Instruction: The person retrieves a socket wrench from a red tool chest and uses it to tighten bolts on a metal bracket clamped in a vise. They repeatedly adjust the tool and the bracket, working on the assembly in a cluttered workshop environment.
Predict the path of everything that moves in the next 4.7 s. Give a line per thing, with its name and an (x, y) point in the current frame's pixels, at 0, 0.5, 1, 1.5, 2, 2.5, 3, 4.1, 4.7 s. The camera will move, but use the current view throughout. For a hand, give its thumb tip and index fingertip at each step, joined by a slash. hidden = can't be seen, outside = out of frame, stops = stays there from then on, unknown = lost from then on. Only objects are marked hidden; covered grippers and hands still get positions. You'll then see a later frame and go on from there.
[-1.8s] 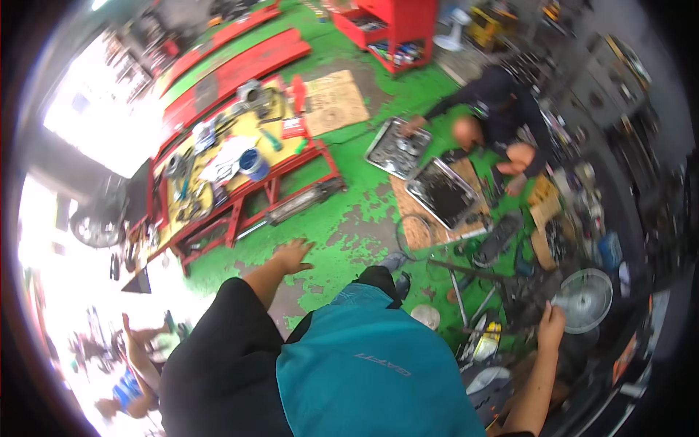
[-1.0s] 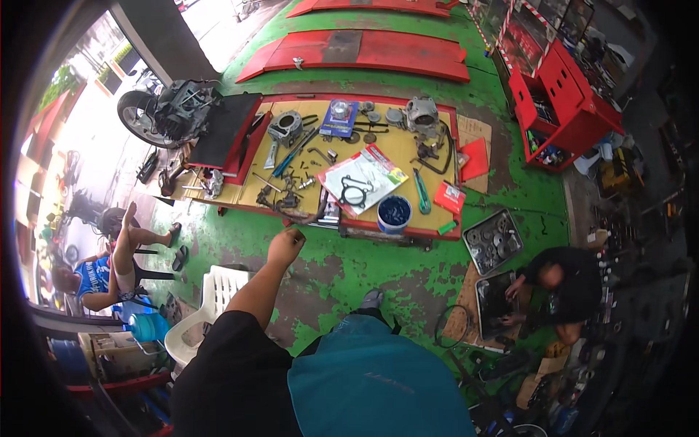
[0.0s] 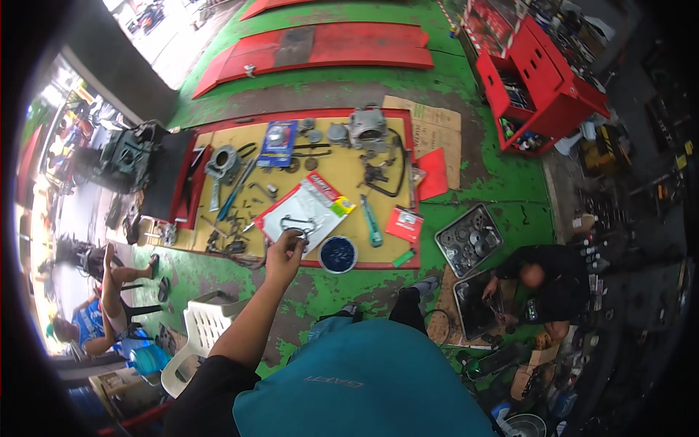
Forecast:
small silver L-shaped wrench: (299, 237) (451, 195) (474, 159) (463, 73) (487, 49) (518, 46) hidden hidden hidden
small dark metal bracket with bolt: hidden hidden hidden (541, 188) (553, 110) (542, 108) hidden (534, 96) (530, 98)
left hand: (301, 244)/(300, 235) (447, 202)/(451, 189) (475, 164)/(475, 153) (461, 80)/(461, 72) (484, 55)/(483, 48) (516, 39)/(515, 49) (521, 56)/(522, 69) (526, 64)/(527, 78) (527, 65)/(530, 78)
right hand: (449, 358)/(447, 360) (497, 347)/(492, 348) (508, 323)/(503, 327) (539, 184)/(541, 188) (550, 110)/(553, 107) (541, 104)/(540, 107) (526, 178)/(521, 183) (530, 92)/(535, 98) (526, 94)/(532, 102)

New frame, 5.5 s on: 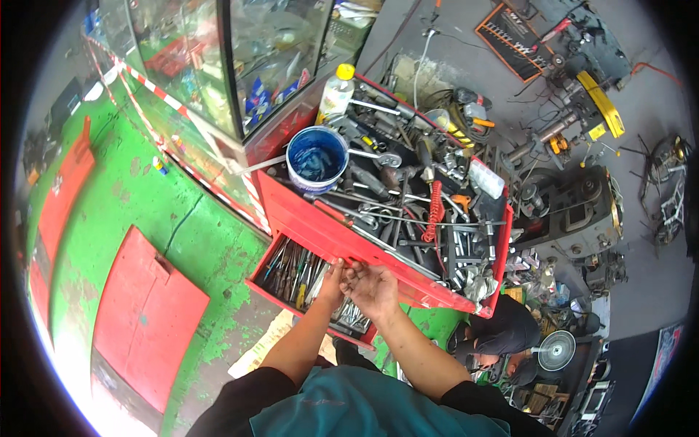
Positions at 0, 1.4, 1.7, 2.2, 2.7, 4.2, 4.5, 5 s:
shallow red drawer with black liner and spanners: (355, 263) (339, 303) (338, 298) (354, 288) (364, 278) stops
chrome angled socket wrench: (349, 212) (349, 212) (349, 212) (349, 212) (362, 216) (388, 245) (339, 240) (411, 248)
left hand: (339, 258)/(350, 262) (276, 278)/(271, 271) (265, 309)/(267, 297) (334, 255)/(334, 241) (351, 218)/(368, 201) (380, 218)/(385, 193) (365, 216)/(379, 197) (398, 240)/(418, 245)
right hand: (374, 265)/(362, 263) (366, 365)/(369, 352) (378, 364)/(392, 351) (390, 337)/(407, 329) (408, 351)/(425, 342) (419, 338)/(442, 322) (403, 350)/(422, 334) (383, 399)/(394, 398)

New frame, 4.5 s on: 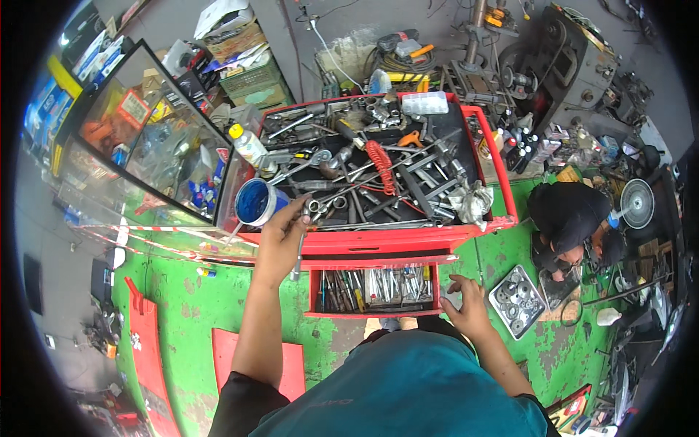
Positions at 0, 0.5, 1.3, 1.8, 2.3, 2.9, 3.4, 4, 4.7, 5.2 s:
chrome angled socket wrench: (300, 247) (376, 216) hidden hidden hidden hidden hidden hidden hidden hidden
chrome L-shaped socket wrench: hidden hidden hidden hidden hidden (475, 230) (559, 335) (585, 380) (630, 372) (667, 316)
small dark metal bracket with bolt: hidden hidden hidden hidden hidden hidden hidden hidden (646, 302) (663, 280)
left hand: (307, 218)/(309, 197) (361, 215)/(383, 207) (385, 216)/(383, 206) (394, 220)/(384, 214) (417, 230)/(409, 210) (429, 225)/(424, 200) (552, 339)/(559, 330) (595, 304)/(606, 294) (644, 308)/(648, 303) (663, 285)/(664, 281)
right hand: (444, 303)/(453, 279) (481, 353)/(493, 345) (500, 242)/(502, 241) (455, 214)/(451, 205) (449, 213)/(460, 204) (470, 268)/(481, 256) (560, 350)/(559, 346) (585, 383)/(578, 386) (630, 371)/(629, 371) (667, 317)/(666, 316)

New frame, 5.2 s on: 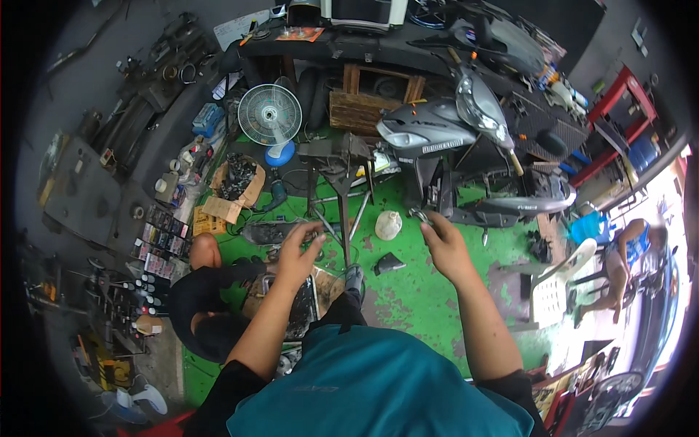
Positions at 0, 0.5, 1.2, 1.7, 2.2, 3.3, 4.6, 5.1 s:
chrome L-shaped socket wrench: (423, 219) (361, 141) (358, 163) (366, 160) (368, 143) (365, 147) (371, 164) (365, 169)
small dark metal bracket with bolt: (312, 234) (353, 147) (351, 151) (362, 147) (364, 146) hidden (350, 142) (348, 144)
dark metal vise handle: hidden hidden hidden hidden (366, 163) hidden (372, 182) (369, 182)
left hand: (323, 239)/(320, 225) (356, 153)/(352, 141) (355, 154)/(354, 144) (359, 155)/(359, 150) (361, 156)/(360, 150) (387, 183)/(384, 168) (374, 185)/(344, 133) (372, 186)/(341, 134)
right hand: (422, 228)/(423, 218) (359, 139)/(363, 144) (354, 135)/(353, 151) (361, 136)/(358, 153) (368, 139)/(376, 159) (361, 140)/(370, 148) (370, 197)/(365, 156) (365, 186)/(363, 153)

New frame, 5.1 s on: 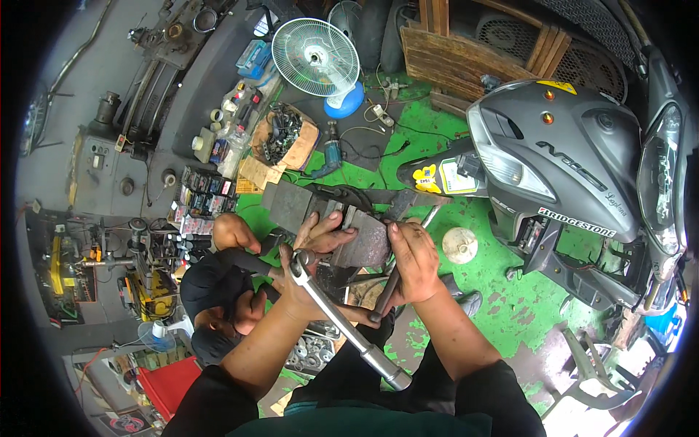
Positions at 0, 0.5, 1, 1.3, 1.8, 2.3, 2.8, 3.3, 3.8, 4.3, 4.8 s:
chrome L-shaped socket wrench: (344, 324) (378, 304) (376, 363) (370, 351) (362, 328) (375, 320) (339, 375) outside outside outside outside
small dark metal bracket with bolt: (341, 224) hidden hidden hidden (388, 288) (405, 274) hidden hidden hidden hidden hidden
left hand: (378, 319)/(292, 234) (365, 308)/(323, 228) (325, 322)/(321, 280) (346, 371)/(346, 352) (350, 362)/(345, 348) (360, 350)/(369, 348) (358, 385)/(355, 379) outside outside outside outside
right hand: (371, 302)/(392, 226) (425, 287)/(394, 251) (378, 378)/(391, 359) (386, 343)/(391, 324) (389, 275)/(387, 281) (402, 284)/(417, 268) (374, 286)/(390, 271) (353, 254)/(363, 238) (342, 285)/(327, 248) (270, 413)/(247, 393) (288, 413)/(261, 399)

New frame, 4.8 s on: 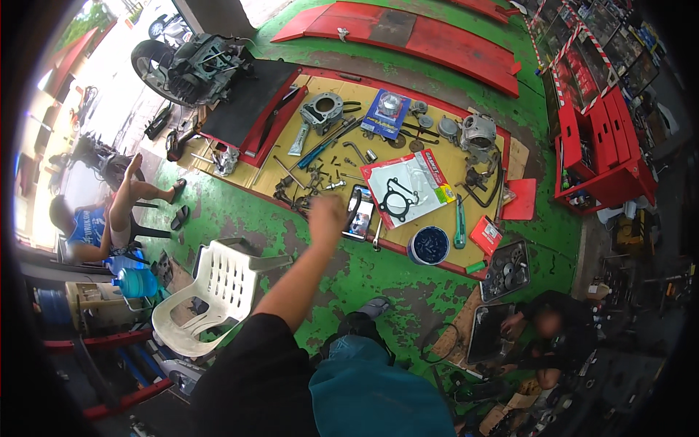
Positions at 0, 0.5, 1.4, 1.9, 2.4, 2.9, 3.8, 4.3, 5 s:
long T-handle socket wrench: (208, 160) (280, 233) (475, 370) outside outside outside outside outside outside
left hand: (341, 207)/(339, 200) (285, 164)/(284, 162) (479, 377)/(482, 370) outside/(485, 436) outside outside outside outside unknown
right hand: (523, 373)/(538, 375) (453, 421)/(471, 420) outside outside outside outside outside stops

